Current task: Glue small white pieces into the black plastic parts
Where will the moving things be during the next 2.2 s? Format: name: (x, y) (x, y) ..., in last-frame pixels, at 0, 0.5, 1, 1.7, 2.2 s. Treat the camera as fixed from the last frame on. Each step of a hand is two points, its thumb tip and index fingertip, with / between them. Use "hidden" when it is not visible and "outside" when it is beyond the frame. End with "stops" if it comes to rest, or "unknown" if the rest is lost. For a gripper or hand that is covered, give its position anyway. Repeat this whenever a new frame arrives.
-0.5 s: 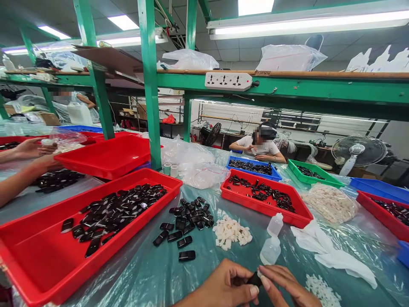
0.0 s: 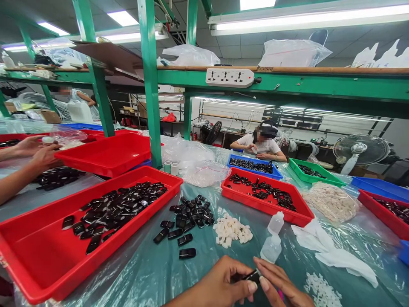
black plastic part: (252, 278) (253, 273) (251, 269) (254, 277) (256, 280)
left hand: (263, 286)/(263, 304) (260, 279)/(263, 298) (255, 264)/(261, 284) (255, 268)/(260, 294) (260, 275)/(264, 302)

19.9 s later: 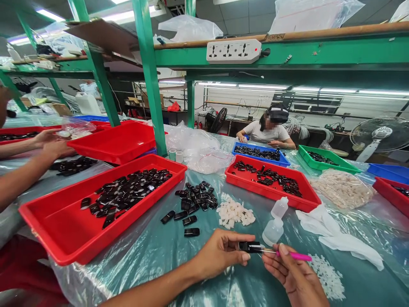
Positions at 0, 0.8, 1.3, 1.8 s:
black plastic part: (250, 247) (251, 247) (252, 247) (254, 231)
pink-handled pick tool: (293, 255) (295, 255) (299, 257) (316, 241)
left hand: (254, 260)/(256, 239) (256, 260)/(258, 240) (255, 253)/(260, 240) (262, 240)/(263, 225)
right hand: (280, 245)/(273, 245) (281, 243)/(274, 243) (283, 245)/(275, 244) (302, 231)/(289, 229)

